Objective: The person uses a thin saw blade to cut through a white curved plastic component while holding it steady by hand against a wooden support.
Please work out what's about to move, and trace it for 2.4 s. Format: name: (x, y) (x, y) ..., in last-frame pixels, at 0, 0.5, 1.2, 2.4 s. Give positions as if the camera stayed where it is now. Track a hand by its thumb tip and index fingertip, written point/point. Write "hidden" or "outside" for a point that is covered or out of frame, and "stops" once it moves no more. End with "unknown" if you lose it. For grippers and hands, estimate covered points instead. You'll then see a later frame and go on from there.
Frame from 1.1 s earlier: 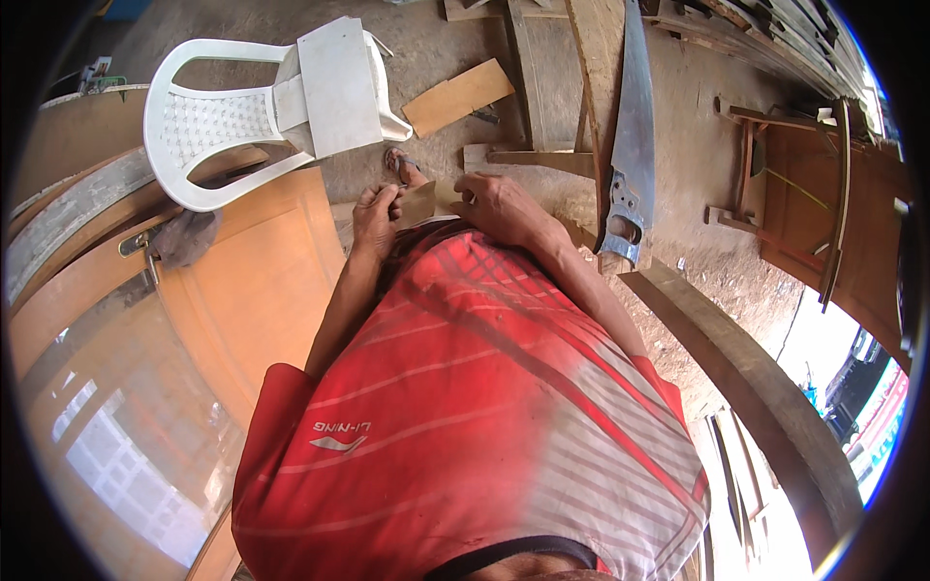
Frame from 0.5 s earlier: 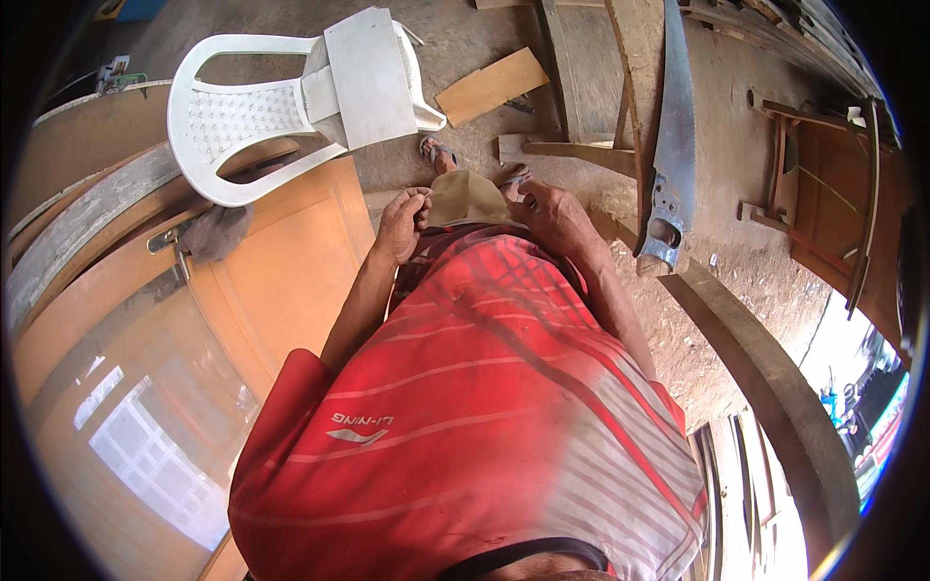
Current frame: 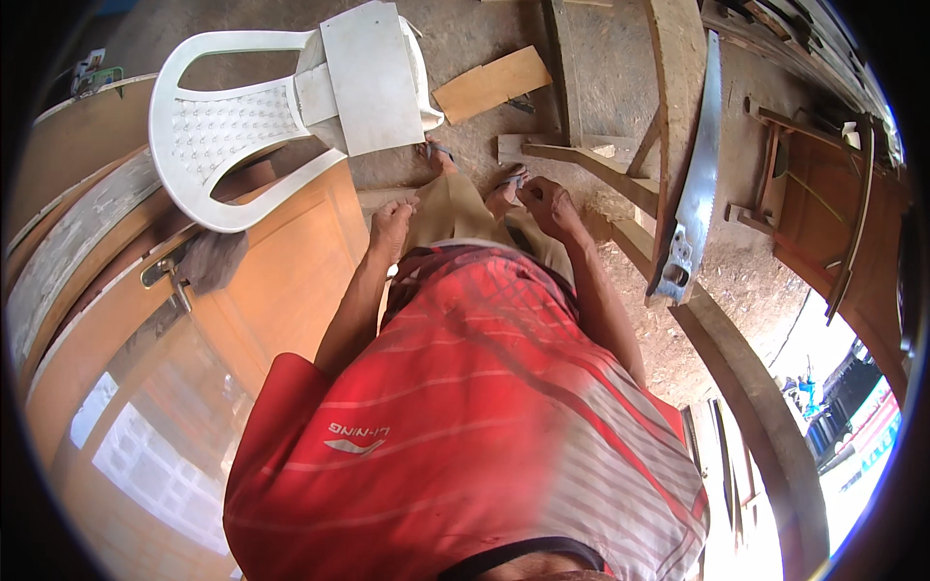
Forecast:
long screwdriver with black and yellow handle: (519, 103) (519, 103) (519, 103) (395, 208)
left hand: (408, 209)/(416, 205) (396, 196)/(401, 194) (381, 181)/(385, 178) (370, 147)/(385, 167)
right hand: (521, 194)/(527, 191) (506, 141)/(515, 143) (526, 116)/(526, 112) (428, 133)/(438, 133)

